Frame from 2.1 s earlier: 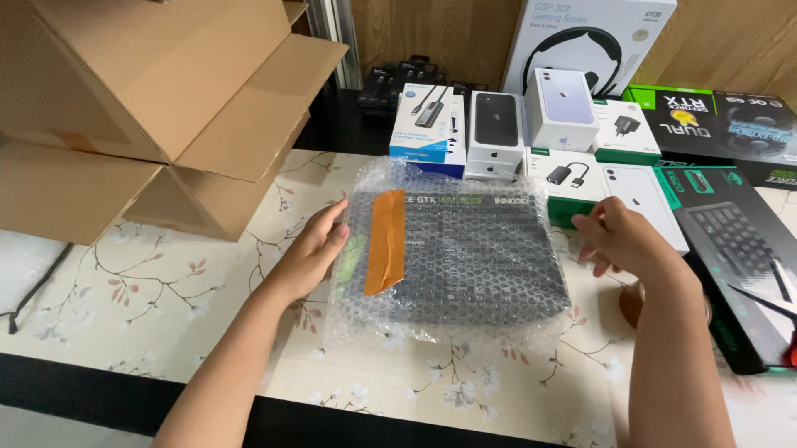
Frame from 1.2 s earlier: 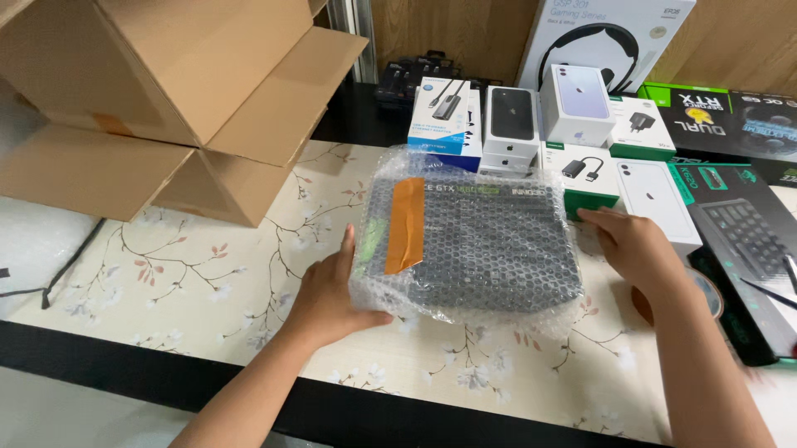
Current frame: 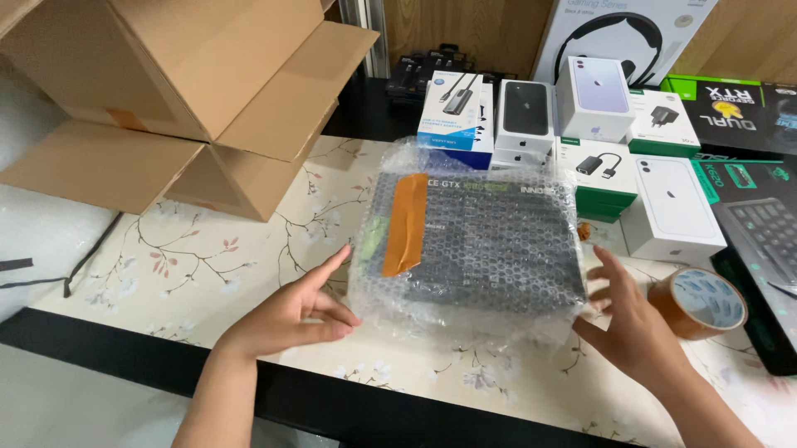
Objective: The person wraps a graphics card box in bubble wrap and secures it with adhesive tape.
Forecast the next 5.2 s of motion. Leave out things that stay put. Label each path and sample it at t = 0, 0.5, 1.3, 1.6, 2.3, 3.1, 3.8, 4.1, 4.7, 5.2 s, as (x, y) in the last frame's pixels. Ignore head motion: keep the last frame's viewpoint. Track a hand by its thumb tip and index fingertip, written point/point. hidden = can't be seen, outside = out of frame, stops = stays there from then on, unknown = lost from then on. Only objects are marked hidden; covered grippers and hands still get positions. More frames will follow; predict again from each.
left hand: (349, 331)/(348, 249) (379, 307)/(378, 298) (376, 339)/(389, 288) (370, 307)/(361, 304) (365, 282)/(363, 281) (356, 272)/(380, 268) (363, 293)/(332, 296) (361, 330)/(349, 295) (370, 307)/(375, 296) (356, 309)/(342, 273)
right hand: (575, 325)/(597, 249) (548, 322)/(534, 305) (551, 353)/(546, 311) (554, 340)/(543, 308) (572, 313)/(558, 313) (558, 302)/(576, 292) (563, 305)/(579, 287) (562, 306)/(578, 286) (559, 303)/(563, 285) (558, 302)/(561, 285)

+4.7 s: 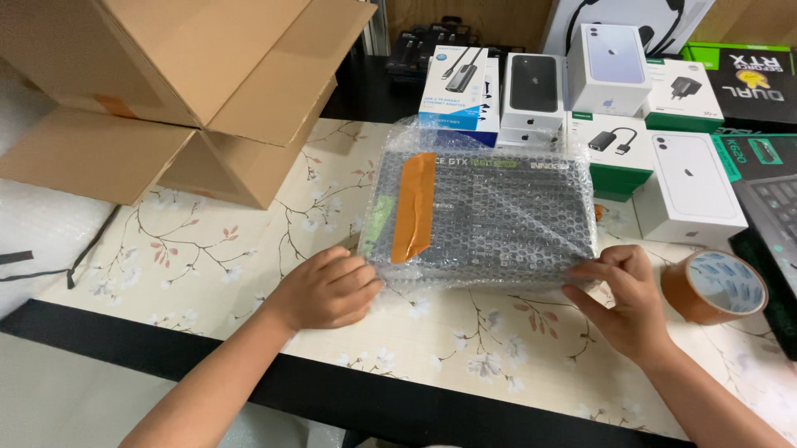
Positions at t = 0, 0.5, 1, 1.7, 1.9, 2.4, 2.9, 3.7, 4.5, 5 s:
left hand: (371, 295)/(376, 284) (358, 296)/(342, 261) (353, 270)/(359, 244) (353, 278)/(364, 261) (354, 273)/(362, 256) (358, 311)/(381, 301) (386, 276)/(389, 278) (399, 308)/(399, 276) (394, 321)/(398, 277) (375, 279)/(388, 273)
right hand: (567, 288)/(571, 270) (566, 287)/(569, 269) (565, 290)/(567, 267) (578, 292)/(611, 261) (577, 294)/(599, 265) (537, 312)/(533, 307) (538, 319)/(536, 312) (535, 318)/(533, 312) (546, 297)/(572, 296) (565, 311)/(578, 297)

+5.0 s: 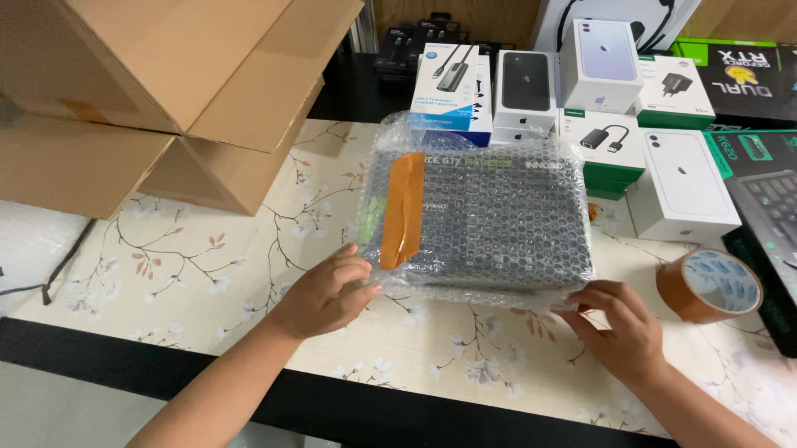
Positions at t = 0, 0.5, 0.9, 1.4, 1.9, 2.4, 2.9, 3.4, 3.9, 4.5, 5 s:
bubble-wrapped graphics card box: (476, 219) (473, 216) (483, 220) (482, 218) (485, 223) (491, 226) stops
roll of brown packing tape: (710, 285) (710, 285) (710, 285) (710, 285) (710, 285) (701, 290) (655, 331) (645, 338) (727, 389) (626, 424) (622, 433)
left hand: (368, 288)/(381, 283) (380, 283)/(358, 227) (389, 288)/(389, 270) (390, 285)/(392, 266) (392, 282)/(413, 284) (519, 402)/(514, 385) (662, 350)/(661, 307) (633, 326)/(610, 323) (534, 287)/(525, 295) (467, 375)/(482, 371) outside/(497, 391)
right hand: (562, 316)/(575, 301) (567, 293)/(576, 266) (581, 292)/(591, 271) (579, 289)/(590, 272) (589, 329)/(595, 249) (692, 298)/(692, 308) (650, 304)/(637, 316) (643, 351)/(640, 342) (785, 436)/(754, 399) (653, 433)/(636, 381) (644, 408)/(615, 382)

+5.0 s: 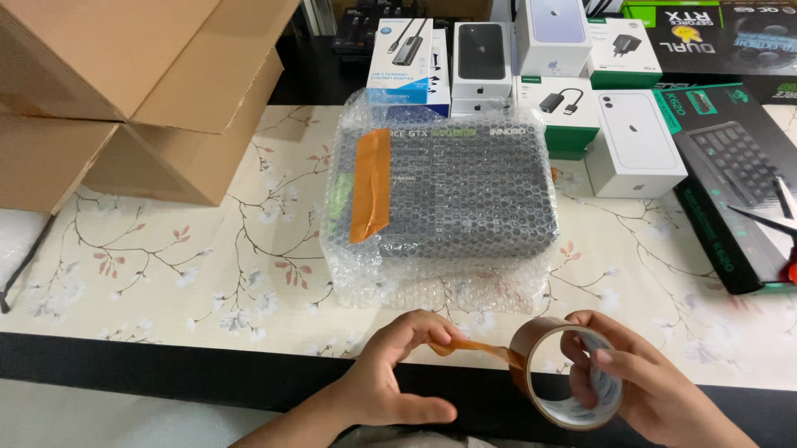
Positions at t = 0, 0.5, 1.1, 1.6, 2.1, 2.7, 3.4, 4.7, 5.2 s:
roll of brown packing tape: (565, 372) (562, 386) (567, 386) (580, 376) (521, 369) (576, 314) (378, 279) (456, 287) (522, 291)
left hand: (451, 410)/(447, 344) (449, 362)/(442, 342) (436, 353)/(448, 342) (448, 359)/(446, 349) (436, 326)/(428, 329) (397, 261)/(396, 262) (359, 248)/(345, 256) (372, 249)/(326, 184) (366, 241)/(335, 182)
right hand: (592, 351)/(568, 332) (592, 365)/(559, 340) (595, 363)/(565, 344) (611, 341)/(576, 334) (551, 352)/(539, 323) (599, 383)/(600, 340) (397, 398)/(408, 334) (495, 311)/(463, 326) (595, 312)/(563, 334)

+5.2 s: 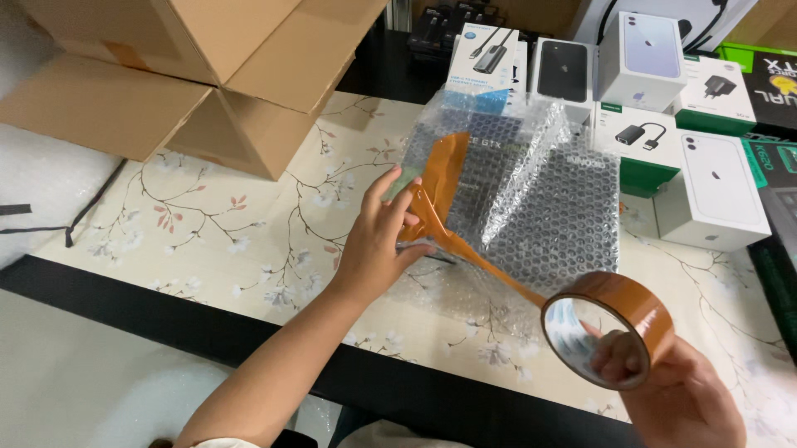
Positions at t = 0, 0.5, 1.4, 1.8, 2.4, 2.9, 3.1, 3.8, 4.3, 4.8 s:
roll of brown packing tape: (606, 330) (640, 406) (583, 381) (583, 364) (605, 411) (591, 382) (584, 371) (581, 376) (557, 360) (564, 368)
left hand: (432, 245)/(419, 183) (431, 244)/(410, 179) (429, 240)/(398, 182) (427, 246)/(429, 204) (592, 300)/(603, 243) (604, 284)/(599, 280) (600, 278)/(598, 275) (597, 280)/(548, 282) (587, 256)/(562, 269) (579, 272)/(538, 277)
right hand: (684, 367)/(641, 382) (689, 381)/(654, 376) (407, 253)/(427, 229) (637, 211)/(630, 207) (648, 253)/(645, 207) (668, 235)/(702, 233) (660, 231)/(700, 191) (672, 241)/(675, 257) (663, 268)/(647, 240) (658, 265)/(648, 213)

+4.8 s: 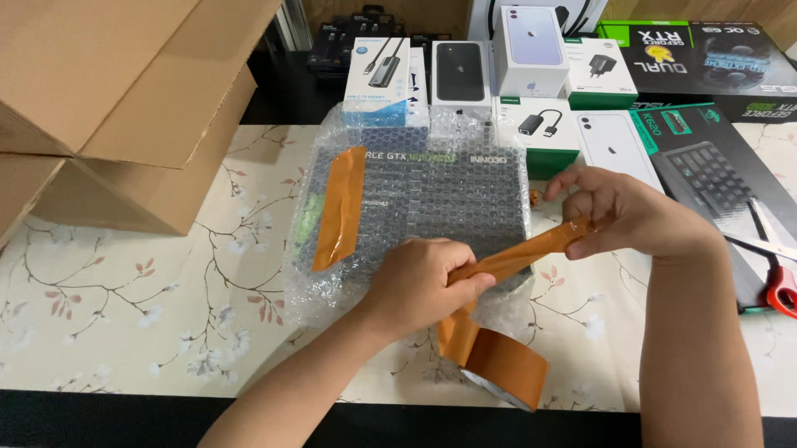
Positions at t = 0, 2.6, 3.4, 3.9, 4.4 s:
roll of brown packing tape: (503, 370) (494, 373) (491, 370) (489, 372) (483, 371)
red-handled scissors: (768, 248) hidden (509, 251) (519, 259) (528, 254)
left hand: (489, 278)/(452, 291) (420, 262)/(456, 254) (397, 261)/(420, 271) (433, 228)/(442, 258) (427, 209)/(442, 163)

